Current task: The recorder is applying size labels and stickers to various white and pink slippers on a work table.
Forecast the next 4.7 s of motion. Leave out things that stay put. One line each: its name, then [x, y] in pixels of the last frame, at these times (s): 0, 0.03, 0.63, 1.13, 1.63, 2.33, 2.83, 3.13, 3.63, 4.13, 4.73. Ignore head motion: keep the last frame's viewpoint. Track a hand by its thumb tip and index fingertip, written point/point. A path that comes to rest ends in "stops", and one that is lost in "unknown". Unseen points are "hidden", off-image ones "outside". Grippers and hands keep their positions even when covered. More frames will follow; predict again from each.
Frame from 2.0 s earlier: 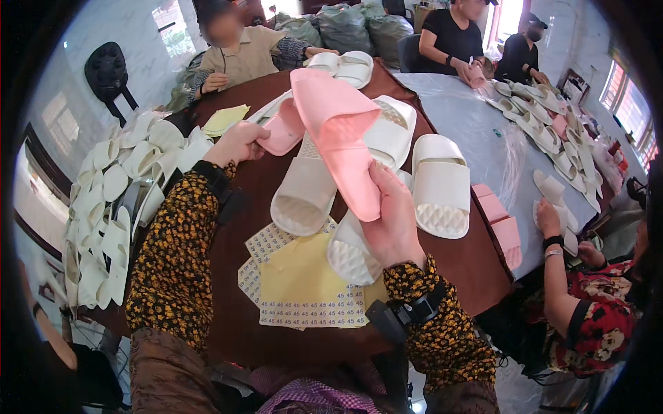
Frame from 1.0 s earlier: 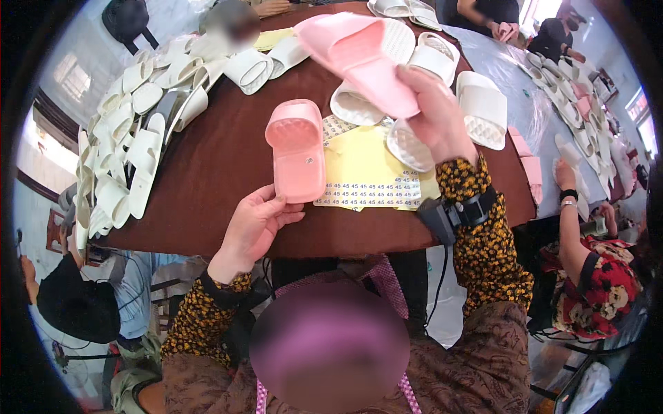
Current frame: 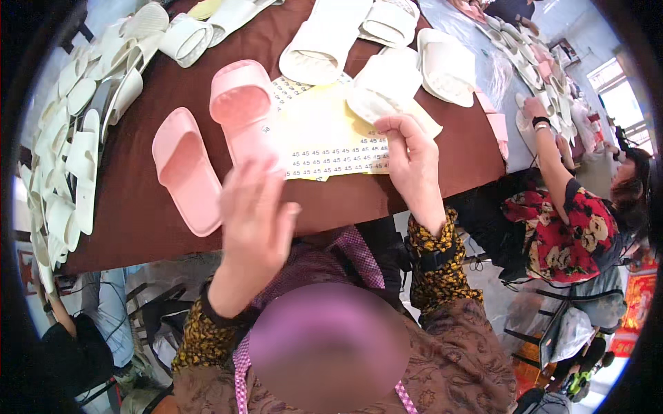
small size 45 sticker: hidden hidden hidden hidden hidden hidden hidden hidden [375, 133] [342, 122] hidden
left hand: [285, 207]/[277, 168] [302, 208]/[295, 167] [363, 190]/[357, 153] stops
right hand: [388, 130]/[376, 126] [393, 130]/[381, 126] [390, 141]/[381, 130] [375, 140]/[367, 129] [372, 138]/[364, 130] [382, 137]/[366, 130] [378, 137]/[366, 130] [383, 135]/[370, 130] [393, 129]/[383, 123] [353, 115]/[333, 103] [201, 158]/[192, 159]

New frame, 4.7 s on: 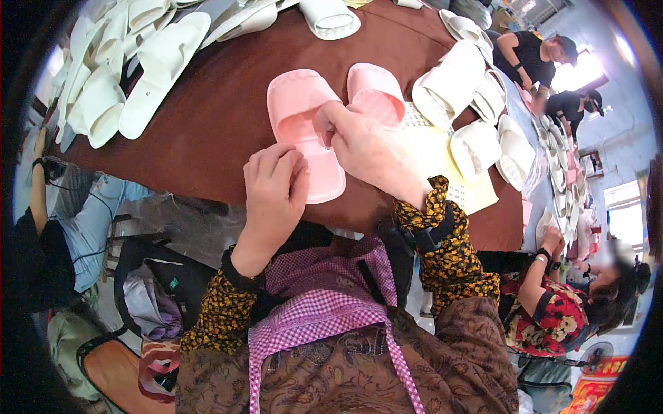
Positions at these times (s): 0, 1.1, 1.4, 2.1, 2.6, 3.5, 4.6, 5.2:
pink slipper: [304, 126] [304, 127] [304, 127] [304, 127] [304, 127] [305, 132] [282, 140] [264, 151]
pink slipper: [375, 95] [375, 95] [375, 95] [375, 95] [375, 95] [384, 119] [362, 105] [325, 128]
left hand: [301, 171]/[298, 156] [300, 181]/[315, 153] [298, 181]/[311, 159] [297, 178]/[312, 157] [296, 176]/[306, 156] [277, 121]/[272, 87] [249, 151]/[238, 134] [250, 169]/[239, 163]
right hand: [335, 131]/[325, 126] [336, 143]/[326, 136] [335, 143]/[324, 136] [336, 142]/[325, 137] [334, 142]/[326, 137] [391, 87]/[384, 78] [382, 60]/[402, 49] [357, 72]/[375, 70]

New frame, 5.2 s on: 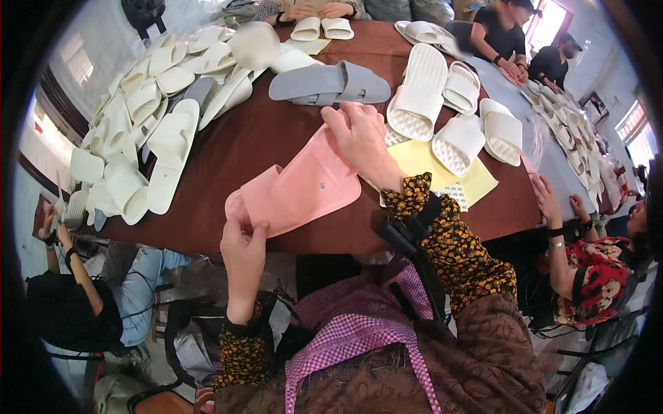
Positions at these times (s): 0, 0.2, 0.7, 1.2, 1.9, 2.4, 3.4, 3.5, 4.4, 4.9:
pink slipper: [271, 205] [270, 197] [278, 202] [281, 201] [272, 205] [309, 190] [531, 164] stops
pink slipper: [314, 174] [318, 189] [333, 160] [316, 177] [307, 183] [355, 168] [527, 150] [530, 155] stops
nested pair of white slippers: [418, 91] [418, 91] [418, 91] [418, 91] [418, 91] [418, 91] [418, 91] [418, 91] [420, 90] [383, 93]
left hand: [262, 223]/[253, 219] [263, 224]/[250, 213] [263, 231]/[251, 225] [267, 232]/[258, 218] [234, 233]/[224, 220] [255, 217]/[244, 195] [288, 205]/[291, 198] [291, 205]/[294, 198] [295, 206]/[298, 200] [289, 187]/[277, 164]
right hand: [324, 118]/[343, 109] [315, 131]/[330, 118] [344, 107]/[360, 97] [301, 140]/[311, 131] [322, 167]/[318, 154] [376, 152]/[372, 133] [529, 146]/[527, 142] [524, 137]/[524, 130] [428, 112]/[435, 79] [426, 159]/[410, 122]

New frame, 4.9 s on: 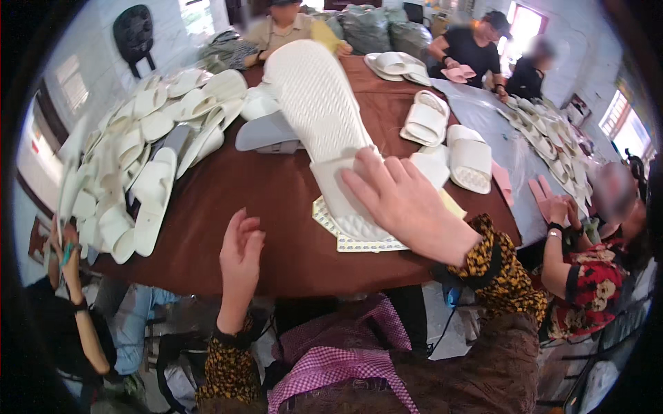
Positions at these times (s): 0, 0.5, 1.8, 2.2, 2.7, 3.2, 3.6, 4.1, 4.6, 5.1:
nested pair of white slippers: [329, 140] [269, 220] [288, 155] stops
white slipper with size 36 label: hidden [260, 164] [307, 183] [310, 221] [311, 220] [321, 194] [285, 215] [271, 182] [271, 195] [294, 211]
white slipper: hidden hidden [171, 241] [257, 260] [253, 260] [260, 288] [278, 273] [281, 242] [283, 245] [272, 251]
left hand: [253, 233]/[244, 211] [225, 228]/[242, 216] [152, 286]/[140, 281] [282, 326]/[272, 317] [245, 309]/[229, 300] [209, 320]/[210, 302] [219, 269]/[226, 255] [227, 228]/[226, 215] [226, 241]/[217, 220] [231, 247]/[220, 224]
right hand: [375, 200]/[353, 167] [331, 278]/[304, 252] [372, 241]/[328, 212] [359, 253]/[318, 224] [356, 257]/[321, 221] [353, 247]/[338, 178] [327, 224]/[318, 184] [293, 203]/[286, 169] [290, 225]/[274, 193] [281, 229]/[267, 203]

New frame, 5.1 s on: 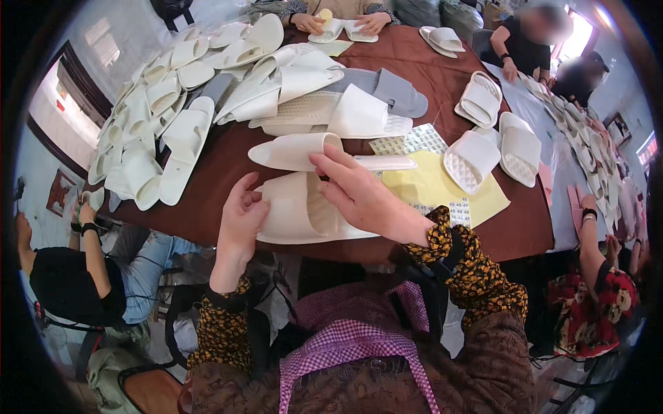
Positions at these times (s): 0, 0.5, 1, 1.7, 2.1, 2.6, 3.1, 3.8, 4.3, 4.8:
white slipper: [309, 210] [290, 212] [288, 220] [278, 224] stops
left hand: [266, 201]/[257, 175] [240, 174]/[240, 151] [243, 184]/[242, 168] [401, 255]/[414, 226] [407, 262]/[411, 230] [432, 255]/[435, 224] stops
right hand: [326, 186]/[314, 158] [313, 211]/[305, 183] [425, 194]/[416, 178] [445, 205]/[441, 195] [452, 207]/[451, 197] [448, 214]/[441, 199] [449, 213]/[441, 201] [450, 211]/[446, 202] stops

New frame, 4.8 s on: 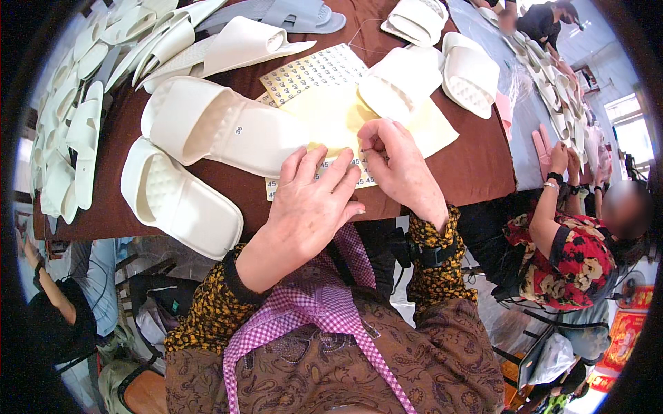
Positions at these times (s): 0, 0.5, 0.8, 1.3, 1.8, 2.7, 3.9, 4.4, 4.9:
small size 45 sticker: hidden hidden hidden hidden hidden [342, 141] hidden [198, 218] [213, 209]
left hand: [354, 208]/[357, 170] [354, 207]/[357, 169] [353, 207]/[357, 170] [354, 205]/[357, 170] [352, 206]/[357, 171] [315, 229]/[315, 205] [201, 246]/[212, 240] [203, 244]/[214, 239] [201, 243]/[209, 231]
right hand: [371, 151]/[369, 140] [372, 150]/[369, 138] [374, 149]/[369, 137] [370, 147]/[363, 134] [364, 150]/[357, 134] [349, 141]/[334, 119] [200, 216]/[185, 212] [211, 211]/[196, 206] [221, 240]/[202, 227]

